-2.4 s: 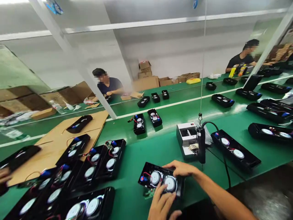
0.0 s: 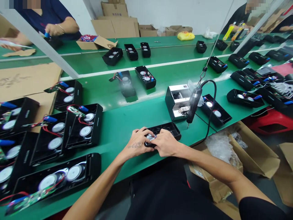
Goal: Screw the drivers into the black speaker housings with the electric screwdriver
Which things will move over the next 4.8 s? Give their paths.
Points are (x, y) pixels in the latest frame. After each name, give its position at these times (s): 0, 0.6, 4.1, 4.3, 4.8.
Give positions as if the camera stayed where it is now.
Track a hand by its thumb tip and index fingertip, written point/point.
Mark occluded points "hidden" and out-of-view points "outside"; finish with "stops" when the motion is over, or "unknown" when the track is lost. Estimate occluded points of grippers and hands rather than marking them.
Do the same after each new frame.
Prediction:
black speaker housing with two drivers: (160, 135) (157, 140) (149, 140) stops
black electric screwdriver: (194, 105) (204, 114) (192, 93) (197, 105) (206, 94)
left hand: (153, 150)/(153, 148) (151, 150)/(152, 150) (160, 146)/(159, 140) (159, 144)/(159, 142) (159, 143)/(160, 142)
right hand: (155, 149)/(153, 147) (187, 113)/(191, 113) (180, 97)/(185, 96) (182, 105)/(186, 101) (190, 92)/(195, 91)

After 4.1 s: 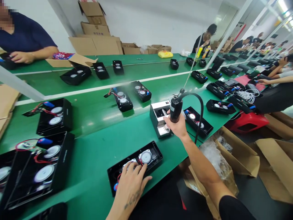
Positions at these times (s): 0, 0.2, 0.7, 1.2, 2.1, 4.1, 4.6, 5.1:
black speaker housing with two drivers: (135, 167) (136, 167) (136, 168) (135, 169) (133, 168) (112, 125) (115, 97) (115, 97)
black speaker housing with two drivers: (123, 99) (123, 99) (123, 99) (123, 99) (123, 99) (123, 99) (141, 88) (129, 84)
black electric screwdriver: (175, 110) (180, 122) (187, 111) (175, 113) (169, 150) (182, 130) (176, 123) (176, 123)
left hand: (149, 173)/(147, 165) (147, 169)/(147, 167) (147, 169)/(148, 167) (148, 168)/(147, 167) (149, 170)/(147, 171) (118, 123)/(116, 116) (140, 96)/(137, 92) (133, 107)/(131, 102)
right hand: (163, 117)/(168, 114) (166, 127)/(169, 121) (172, 112)/(176, 110) (163, 119)/(169, 115) (150, 157)/(155, 148) (176, 135)/(183, 126) unknown

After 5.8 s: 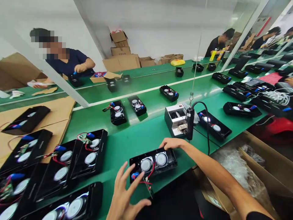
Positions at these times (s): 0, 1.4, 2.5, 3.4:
black speaker housing with two drivers: (153, 164) (160, 157) (159, 149) (158, 156)
black electric screwdriver: (190, 123) (190, 123) (190, 123) (207, 119)
left hand: (146, 193)/(143, 174) (153, 174)/(155, 167) (155, 166)/(154, 163) (150, 169)/(153, 168)
right hand: (165, 150)/(160, 153) (160, 167)/(162, 169) (157, 162)/(153, 163) (192, 122)/(195, 119)

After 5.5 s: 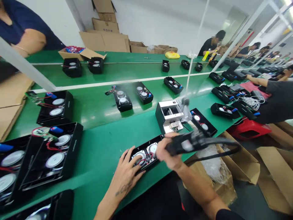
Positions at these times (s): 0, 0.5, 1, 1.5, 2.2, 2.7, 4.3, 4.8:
black speaker housing with two drivers: (146, 155) (146, 158) (145, 156) (143, 155) (143, 154) (142, 154) (139, 157) (117, 112)
black electric screwdriver: (164, 153) (183, 114) (182, 142) (179, 141) (186, 145) (184, 149) (180, 149) (184, 121)
left hand: (142, 167)/(143, 166) (152, 169)/(150, 161) (151, 163)/(151, 161) (151, 163)/(152, 161) (151, 162)/(153, 161) (152, 163)/(152, 163) (144, 162)/(146, 158) (109, 116)/(106, 115)

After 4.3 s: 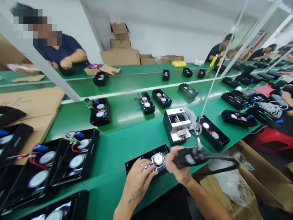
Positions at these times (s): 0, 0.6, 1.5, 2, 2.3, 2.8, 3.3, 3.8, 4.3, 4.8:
black speaker housing with two drivers: (148, 163) (128, 119) (134, 105) stops
black speaker housing with two drivers: (146, 103) (146, 103) (158, 141) (161, 183) (155, 169) (153, 168) (153, 164) (154, 163) (153, 164) (162, 169)
black electric screwdriver: (188, 158) (192, 129) stops
left hand: (152, 169)/(154, 165) (121, 122)/(119, 122) (146, 158)/(150, 152) (139, 190)/(139, 176) (139, 179)/(145, 178) (143, 180)/(147, 176) (155, 184)/(156, 179) (154, 184)/(157, 178) (154, 185)/(159, 178) (156, 175)/(152, 174)
right hand: (167, 161)/(170, 154) (184, 155)/(188, 148) (165, 146)/(158, 143) (163, 158)/(153, 156) (168, 184)/(165, 180) (154, 170)/(152, 169) (162, 180)/(159, 183) (159, 182)/(158, 181) (166, 186)/(161, 186) (160, 172)/(153, 169)

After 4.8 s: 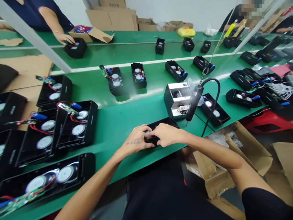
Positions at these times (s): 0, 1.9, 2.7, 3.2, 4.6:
black speaker housing with two drivers: (159, 130) (155, 138) stops
black electric screwdriver: (194, 103) hidden (200, 127) (197, 131) (196, 90)
left hand: (154, 145)/(150, 143) (153, 151)/(151, 149) stops

